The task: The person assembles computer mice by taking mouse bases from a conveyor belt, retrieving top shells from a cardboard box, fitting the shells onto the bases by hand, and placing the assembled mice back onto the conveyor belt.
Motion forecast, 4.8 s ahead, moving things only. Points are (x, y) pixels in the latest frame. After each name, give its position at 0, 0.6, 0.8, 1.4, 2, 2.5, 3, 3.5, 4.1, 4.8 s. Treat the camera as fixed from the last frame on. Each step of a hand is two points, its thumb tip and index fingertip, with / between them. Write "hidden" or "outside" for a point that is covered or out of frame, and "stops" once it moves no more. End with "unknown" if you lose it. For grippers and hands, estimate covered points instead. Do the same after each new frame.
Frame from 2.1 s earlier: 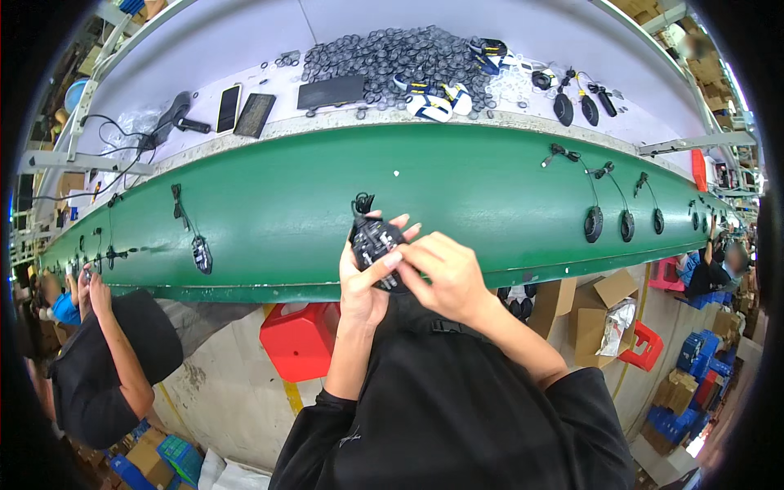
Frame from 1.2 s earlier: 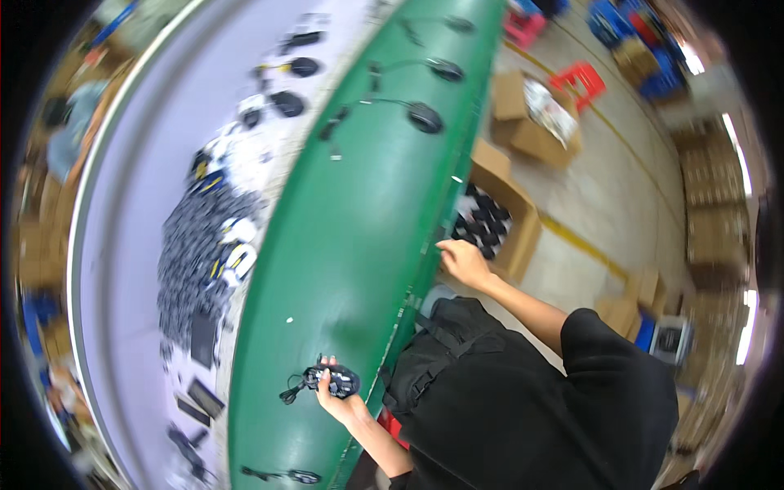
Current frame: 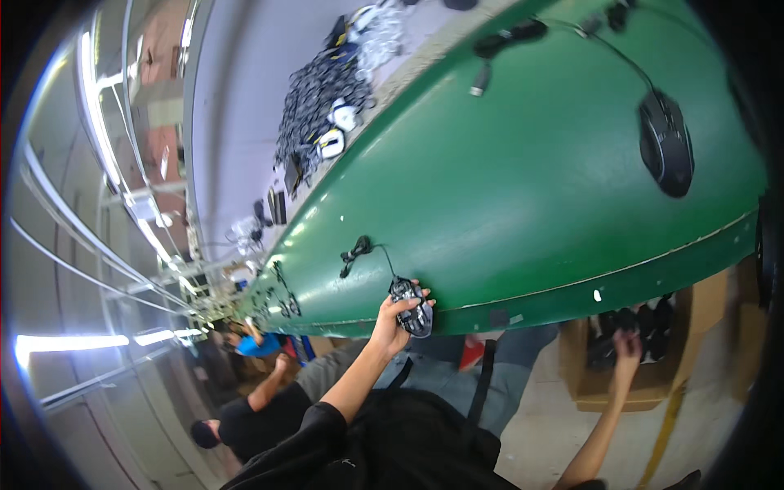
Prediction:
black wired mouse base with circuit board: (412, 307) (318, 325) (307, 321) (284, 305) (296, 314) (279, 319) (268, 325) (259, 331) (248, 347) (249, 350)
black mouse top shell: hidden (490, 240) (490, 241) (402, 253) (273, 302) (266, 319) (267, 322) (258, 328) (247, 344) (250, 352)
left hand: (415, 303)/(415, 283) (313, 323)/(318, 291) (300, 317)/(306, 285) (273, 296)/(284, 272) (285, 293)/(286, 286) (266, 304)/(272, 280) (256, 311)/(266, 284) (242, 326)/(241, 297) (233, 345)/(239, 329) (245, 343)/(243, 329)
right hand: (619, 334)/(626, 329) (483, 226)/(518, 207) (500, 219)/(493, 194) (388, 254)/(410, 230) (255, 299)/(274, 274) (279, 337)/(256, 309) (283, 342)/(256, 315) (268, 352)/(273, 304) (265, 370)/(257, 332) (258, 371)/(244, 341)

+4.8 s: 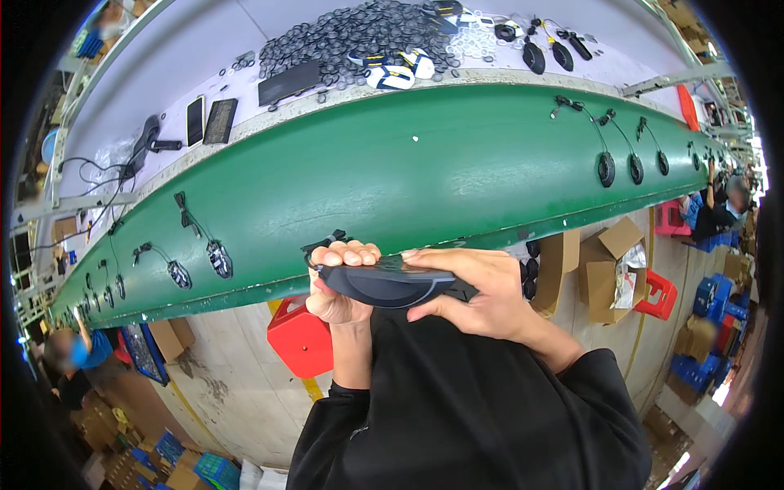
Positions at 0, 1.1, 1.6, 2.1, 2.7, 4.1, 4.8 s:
black wired mouse base with circuit board: (392, 282) (409, 236) (405, 242) (410, 226) (416, 261) (451, 180) (520, 182)
black mouse top shell: (392, 287) (409, 228) (405, 235) (410, 220) (416, 264) (450, 177) (520, 181)
black wired mouse base with circuit board: (219, 258) (219, 258) (219, 258) (219, 258) (219, 258) (219, 258) (270, 240)
left hand: (312, 293)/(327, 259) (399, 236)/(375, 210) (390, 246)/(375, 221) (366, 213)/(392, 189) (375, 268)/(392, 241) (300, 213)/(315, 208) (278, 232)/(274, 228)
right hand: (417, 313)/(416, 257) (430, 242)/(438, 219) (429, 254)/(433, 215) (441, 238)/(442, 208) (448, 280)/(447, 241) (494, 186)/(478, 175) (465, 196)/(470, 184)

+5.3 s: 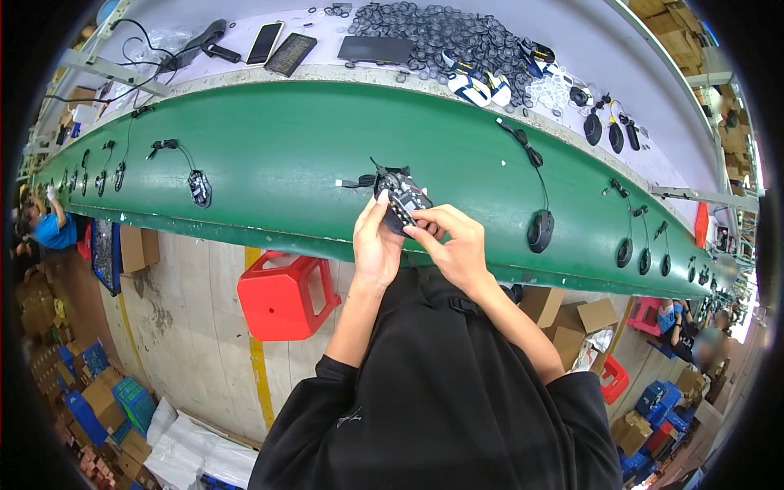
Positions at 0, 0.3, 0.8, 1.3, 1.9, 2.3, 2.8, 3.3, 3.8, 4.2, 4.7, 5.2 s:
black wired mouse base with circuit board: (403, 202) (412, 208) (418, 239) (389, 253) (495, 283) (531, 306) (550, 325) (574, 355) (578, 353) (575, 357) (570, 342) (576, 337)
left hand: (380, 193)/(403, 183) (385, 198)/(409, 184) (419, 248)/(408, 203) (401, 253)/(398, 204) (469, 257)/(460, 213) (495, 276)/(488, 235) (490, 262)/(510, 237) (499, 271)/(513, 237) (516, 282)/(522, 248) (521, 290)/(524, 257) (527, 281)/(530, 258) (547, 284)/(544, 271)
right hand: (411, 231)/(416, 214) (423, 234)/(426, 219) (440, 232)/(444, 216) (423, 250)/(420, 239) (530, 359)/(526, 345) outside (582, 473)/(585, 470) (526, 351)/(548, 332) (543, 310)/(547, 297) (537, 304)/(540, 289) (565, 312)/(561, 305) (569, 318)/(571, 309)

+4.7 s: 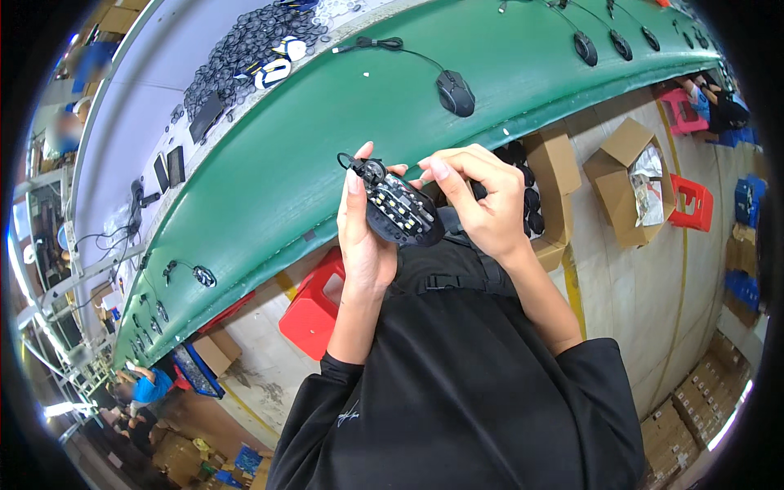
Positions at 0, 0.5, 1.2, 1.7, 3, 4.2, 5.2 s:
black wired mouse base with circuit board: (398, 206) (429, 201) (457, 195) (447, 201) (422, 184) (407, 207) (242, 255)
black mouse top shell: hidden hidden hidden hidden hidden (511, 211) (381, 160)
left hand: (350, 176)/(373, 148) (387, 158)/(414, 142) (415, 141)/(446, 130) (401, 147)/(434, 131) (436, 189)/(409, 153) (408, 215)/(388, 174) (225, 252)/(229, 215)
right hand: (434, 167)/(427, 165) (471, 168)/(465, 156) (471, 168)/(477, 134) (462, 169)/(461, 137) (491, 201)/(490, 196) (517, 199)/(510, 201) (393, 168)/(370, 149)

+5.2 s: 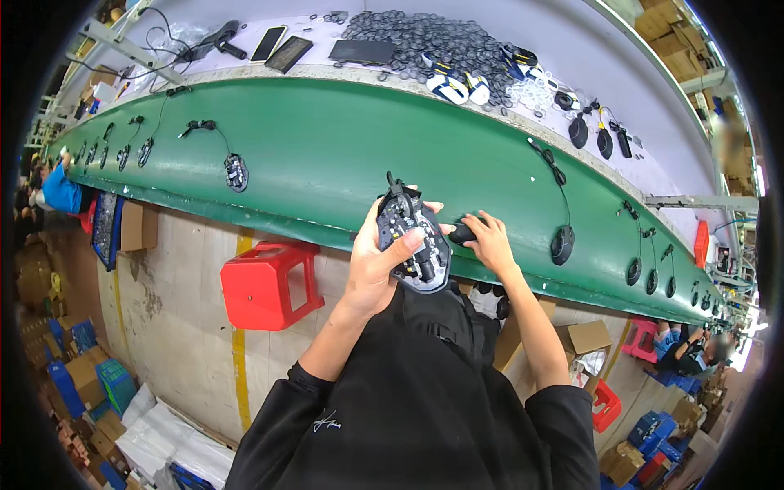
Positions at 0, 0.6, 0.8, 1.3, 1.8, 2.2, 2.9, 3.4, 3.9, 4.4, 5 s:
black wired mouse base with circuit board: (413, 239) (385, 217) (393, 218) (403, 213) (407, 198) (412, 200) (413, 210) (414, 210) (410, 219) (407, 228) (398, 229)
black mouse top shell: (467, 232) (469, 221) (472, 223) (476, 220) (486, 215) (463, 198) (420, 207) (418, 207) (416, 216) (412, 223) (396, 234)
left hand: (420, 229)/(416, 191) (363, 188)/(381, 162) (361, 178)/(387, 157) (375, 174)/(402, 154) (407, 197)/(399, 149) (407, 178)/(408, 154) (380, 173)/(417, 153) (406, 190)/(416, 160) (424, 214)/(413, 184) (361, 203)/(379, 187) (326, 205)/(360, 186)
right hand: (468, 243)/(468, 218) (459, 228)/(483, 205) (460, 231)/(483, 207) (464, 227)/(482, 207) (493, 204)/(490, 190) (454, 218)/(480, 171) (414, 232)/(431, 180) (410, 241)/(426, 190) (414, 244)/(440, 194) (422, 268)/(451, 201) (407, 272)/(428, 217)

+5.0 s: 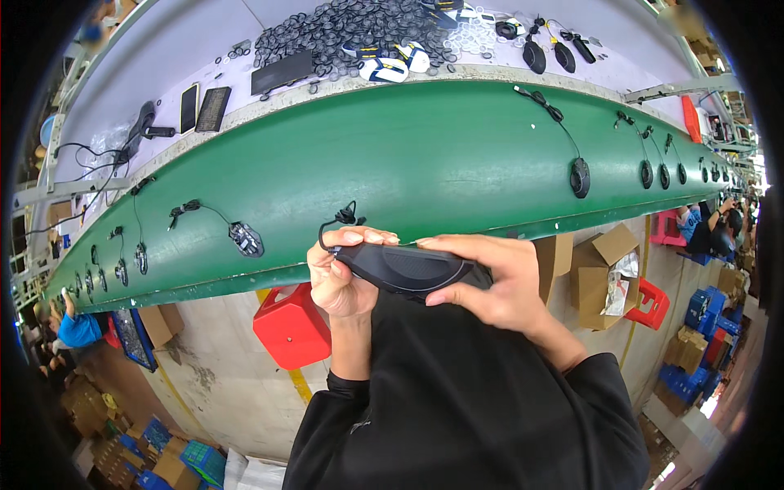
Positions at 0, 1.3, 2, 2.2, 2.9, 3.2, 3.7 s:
black wired mouse base with circuit board: (410, 267) (395, 227) (404, 232) (395, 228) (385, 216) (399, 234) (412, 259)
black mouse top shell: (410, 272) (396, 220) (405, 224) (395, 221) (387, 205) (401, 229) (416, 253)
left hand: (334, 275)/(356, 241) (371, 236)/(362, 200) (391, 228)/(376, 203) (368, 223)/(366, 200) (330, 210)/(340, 183) (353, 205)/(381, 178) (407, 283)/(395, 226)
right hand: (433, 299)/(433, 243) (425, 240)/(432, 218) (436, 231)/(447, 227) (431, 234)/(440, 216) (405, 240)/(419, 185) (445, 244)/(425, 234) (433, 281)/(433, 219)

